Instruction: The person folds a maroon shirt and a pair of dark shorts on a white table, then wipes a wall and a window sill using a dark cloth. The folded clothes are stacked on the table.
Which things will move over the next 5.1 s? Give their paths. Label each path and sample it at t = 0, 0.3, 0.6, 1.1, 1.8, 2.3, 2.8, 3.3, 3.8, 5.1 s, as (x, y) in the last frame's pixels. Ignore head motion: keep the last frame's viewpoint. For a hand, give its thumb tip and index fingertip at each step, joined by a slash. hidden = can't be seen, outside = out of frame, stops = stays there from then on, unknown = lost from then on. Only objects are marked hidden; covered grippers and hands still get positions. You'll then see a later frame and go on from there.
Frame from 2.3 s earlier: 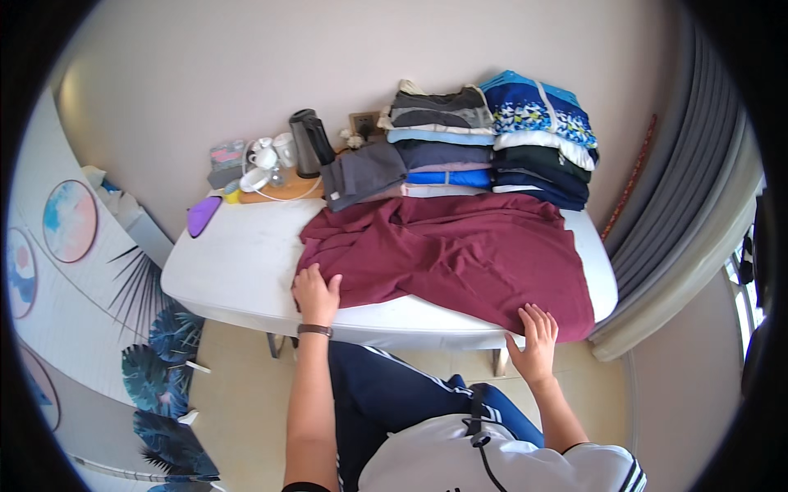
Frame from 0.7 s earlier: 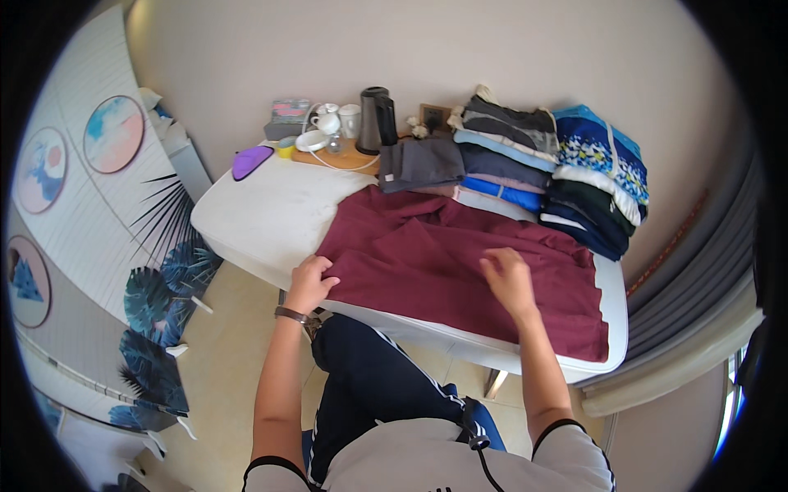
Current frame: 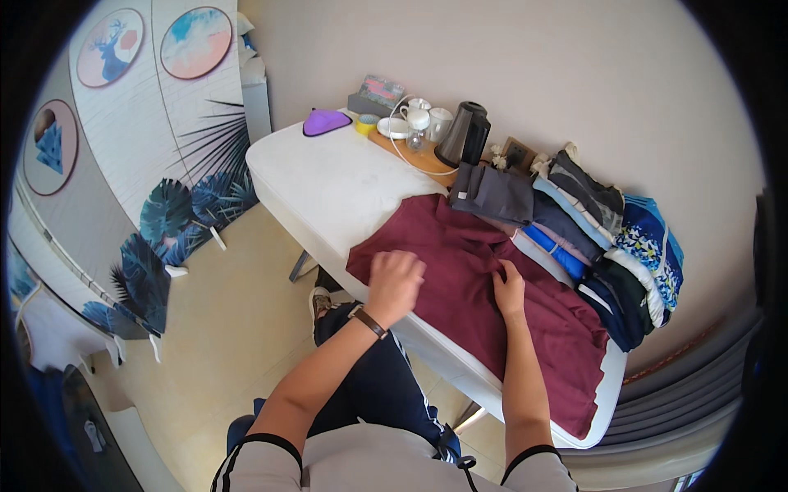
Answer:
maroon shirt: (474, 289) (471, 293) (474, 288) (475, 294) (480, 297) (482, 303) (491, 313) (489, 313) (489, 313) (469, 312)
left hand: (420, 282)/(423, 265) (441, 316)/(443, 288) (408, 289)/(404, 253) (398, 291)/(421, 278) (398, 258)/(393, 240) (367, 257)/(364, 247) (426, 290)/(434, 267) (414, 291)/(424, 266) (422, 268)/(421, 249) (400, 196)/(410, 200)
right hand: (495, 269)/(499, 261) (494, 272)/(490, 259) (452, 316)/(445, 300) (464, 291)/(481, 299) (461, 298)/(479, 299) (446, 301)/(460, 303) (445, 293)/(456, 301) (526, 346)/(543, 329) (575, 341)/(580, 345) (607, 333)/(601, 335)

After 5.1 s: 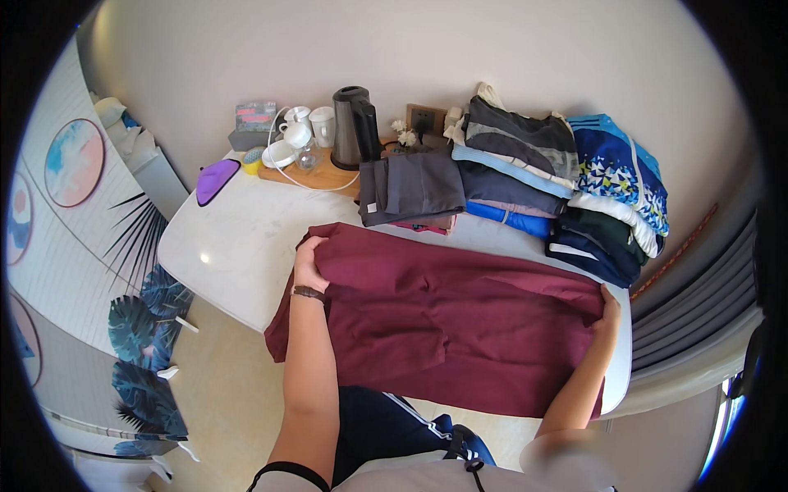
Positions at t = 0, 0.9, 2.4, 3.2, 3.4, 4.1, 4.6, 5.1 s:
maroon shirt: (443, 322) (425, 316) (418, 329) (433, 330) (423, 326) (433, 328) stops
left hand: (320, 232)/(333, 231) (359, 251)/(355, 232) (344, 251)/(340, 253) (316, 249)/(318, 227) (330, 259)/(333, 244) (369, 266)/(364, 265) (369, 253)/(363, 251) (353, 249)/(347, 247)
right hand: (604, 282)/(598, 284) (433, 314)/(422, 279) (378, 314)/(383, 292) (389, 271)/(382, 264) (409, 283)/(412, 278) (413, 267)/(428, 269) (425, 263)/(431, 258) (440, 273)/(444, 267)

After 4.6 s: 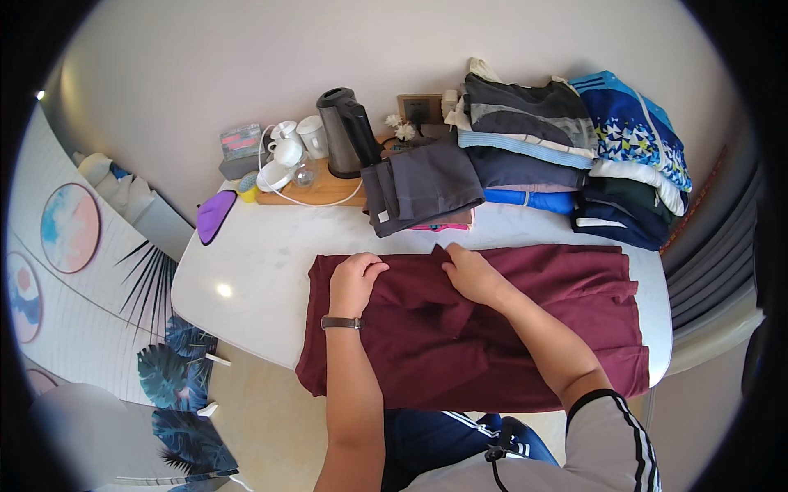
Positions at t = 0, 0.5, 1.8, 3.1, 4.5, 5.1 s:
maroon shirt: (470, 330) (473, 330) (476, 330) (499, 329) (498, 317) (498, 327)
left hand: (384, 264)/(377, 264) (366, 264)/(359, 263) (432, 291)/(436, 263) (434, 298)/(426, 269) (488, 320)/(491, 312) (475, 321)/(483, 308)
right hand: (445, 264)/(450, 257) (462, 270)/(465, 263) (463, 310)/(466, 265) (534, 289)/(525, 253) (617, 238)/(620, 240) (595, 268)/(606, 256)

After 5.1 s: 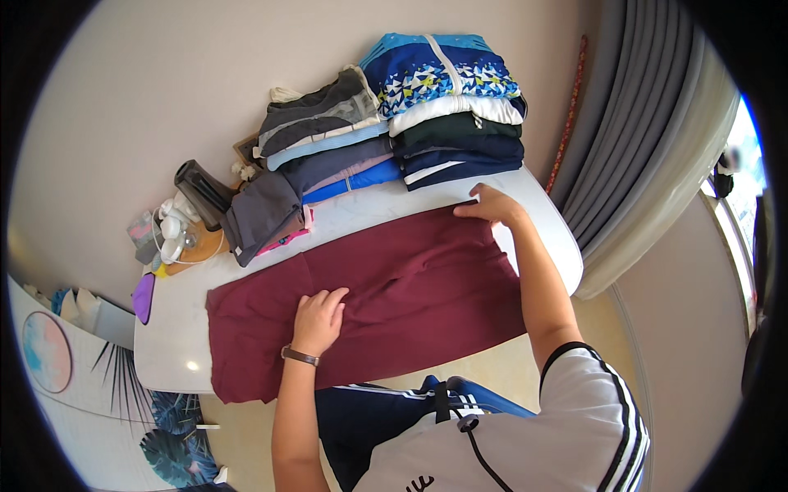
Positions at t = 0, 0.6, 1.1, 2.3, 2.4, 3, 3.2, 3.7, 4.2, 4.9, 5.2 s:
left hand: (343, 305)/(346, 292) (386, 291)/(388, 265) (411, 242)/(396, 218) (427, 248)/(421, 238) (418, 247)/(407, 232) (418, 270)/(400, 232) (421, 269)/(413, 235) (406, 272)/(417, 248) (410, 319)/(400, 317) (374, 312)/(360, 305) (370, 307)/(350, 305)
right hand: (455, 213)/(472, 197) (469, 250)/(458, 236) (464, 192)/(470, 185) (457, 197)/(453, 184) (453, 207)/(447, 190) (466, 210)/(477, 199) (470, 202)/(479, 197) (468, 206)/(475, 191) (496, 271)/(494, 245) (495, 246)/(500, 247) (505, 255)/(513, 250)

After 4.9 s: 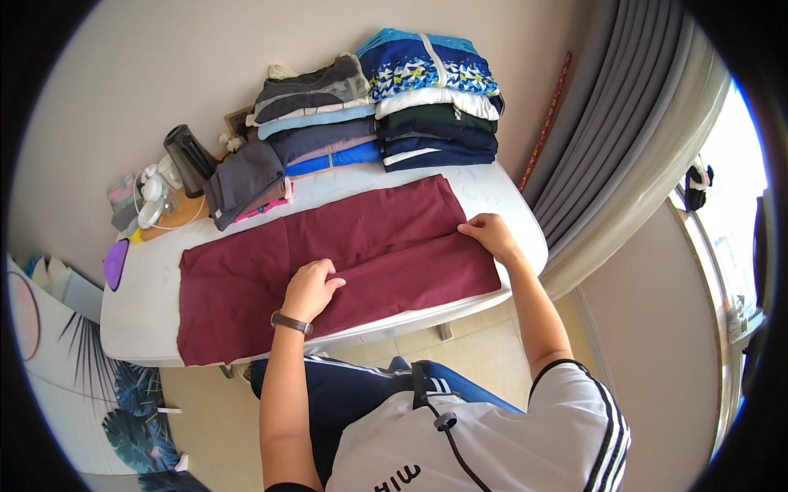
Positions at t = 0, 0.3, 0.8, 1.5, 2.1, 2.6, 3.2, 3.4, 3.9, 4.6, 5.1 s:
maroon shirt: (339, 268) (340, 269) (310, 272) (288, 268) (275, 276) (275, 276) (275, 276) (275, 276) (275, 276) (288, 277) (278, 278)
left hand: (342, 283)/(329, 276) (338, 279)/(319, 276) (330, 269)/(310, 267) (291, 276)/(275, 254) (224, 319)/(203, 313) (207, 279)/(195, 255) (231, 300)/(214, 272) (233, 306)/(218, 280) (214, 302)/(210, 281) (293, 293)/(287, 283) (308, 302)/(300, 270)
right hand: (460, 229)/(466, 231) (470, 237)/(478, 234) (450, 239)/(462, 211) (424, 235)/(426, 212) unknown

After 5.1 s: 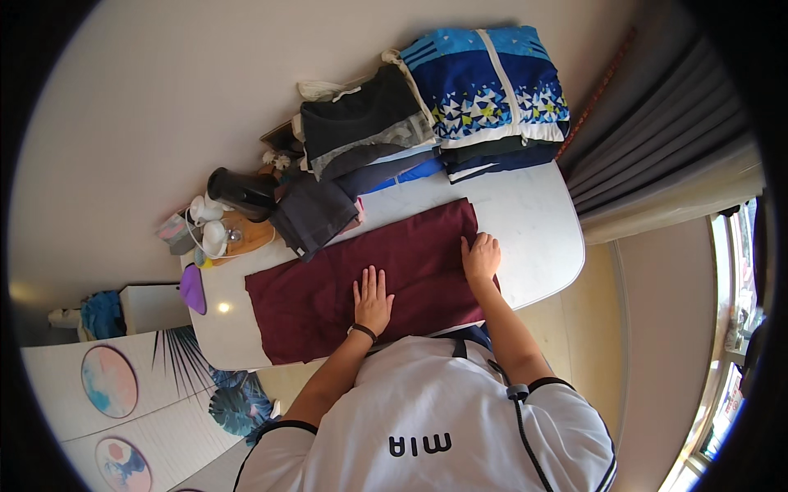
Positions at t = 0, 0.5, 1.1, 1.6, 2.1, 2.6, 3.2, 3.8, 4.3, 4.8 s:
maroon shirt: (366, 283) (365, 285) (342, 300) (335, 300) (328, 300) (328, 304) (389, 293) stops
right hand: (464, 239)/(480, 238) (469, 252)/(484, 249) (396, 274)/(398, 249) (399, 314)/(394, 297) (381, 344)/(366, 330) (392, 283)/(399, 260) (460, 255)/(459, 243) (446, 321)/(459, 334) (447, 324)/(445, 325) (424, 335)/(420, 336)

